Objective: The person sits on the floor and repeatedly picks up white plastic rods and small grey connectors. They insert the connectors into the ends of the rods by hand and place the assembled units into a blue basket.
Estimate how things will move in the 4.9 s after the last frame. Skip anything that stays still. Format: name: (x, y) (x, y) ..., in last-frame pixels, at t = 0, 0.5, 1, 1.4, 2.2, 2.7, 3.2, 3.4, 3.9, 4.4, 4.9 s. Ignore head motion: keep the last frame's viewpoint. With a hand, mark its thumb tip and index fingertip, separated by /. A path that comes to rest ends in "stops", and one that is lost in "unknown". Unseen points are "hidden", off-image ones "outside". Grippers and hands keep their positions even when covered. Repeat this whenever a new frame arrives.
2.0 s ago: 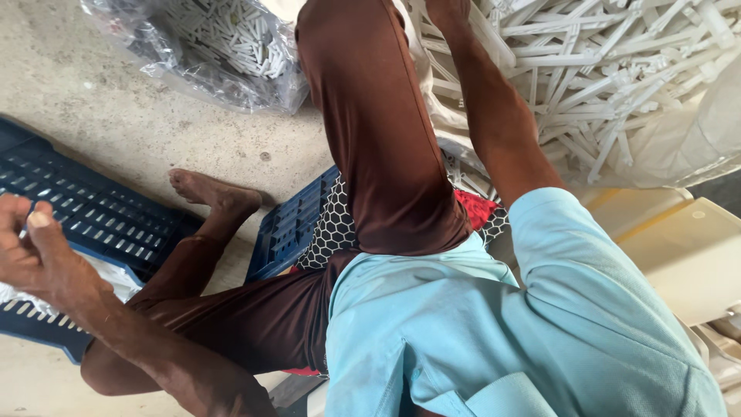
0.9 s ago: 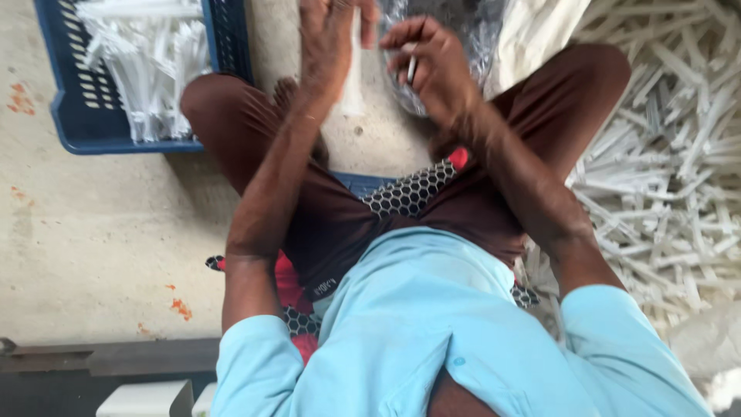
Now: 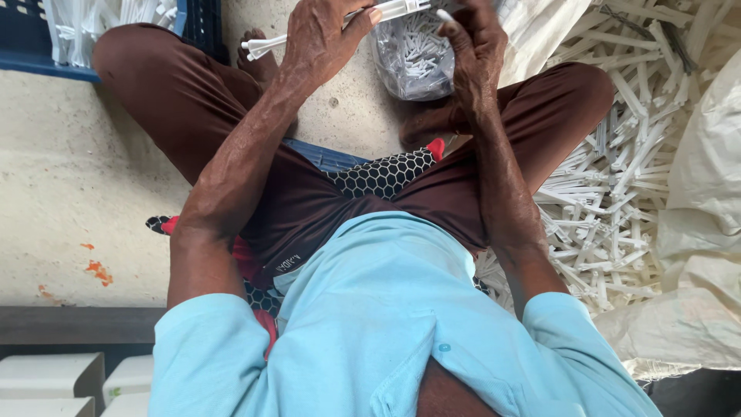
bunch of white plastic rods: (338, 27) (339, 44) (339, 46) (347, 51) (345, 53) (346, 54) (345, 55) (345, 56) (336, 55) stops
left hand: (376, 19)/(369, 12) (375, 43)/(368, 35) (378, 51)/(370, 38) (381, 53)/(373, 43) (383, 56)/(375, 45) (382, 56)/(370, 48) (382, 58)/(369, 49) (383, 61)/(371, 52) (368, 53)/(365, 44) (378, 56)/(359, 54) (379, 61)/(364, 55)
right hand: (449, 22)/(448, 6) (427, 38)/(428, 28) (432, 38)/(431, 41) (442, 36)/(440, 55) (439, 49)/(432, 44) (440, 51)/(439, 47) (438, 48)/(434, 48) (438, 55)/(436, 51) (434, 56)/(434, 44) (437, 49)/(433, 62) (438, 45)/(435, 63)

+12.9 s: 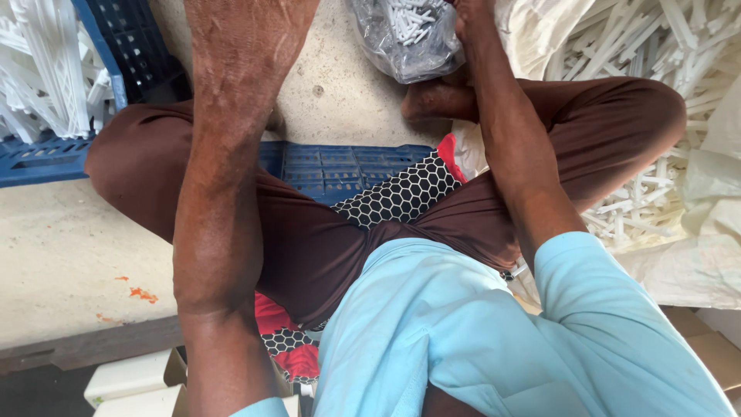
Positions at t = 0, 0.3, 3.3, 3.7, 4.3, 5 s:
bunch of white plastic rods: hidden hidden hidden hidden (412, 97) (355, 82)

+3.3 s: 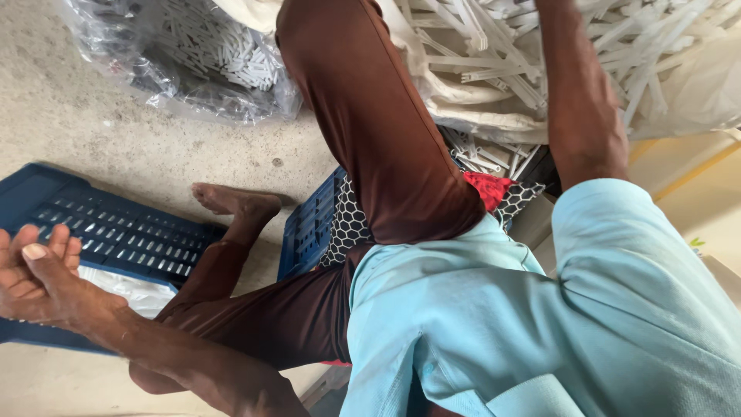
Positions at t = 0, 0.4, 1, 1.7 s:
bunch of white plastic rods: hidden hidden (229, 198) (235, 183)
left hand: (37, 251)/(13, 237) (46, 254)/(22, 226) (158, 224)/(167, 178) (174, 191)/(174, 182)

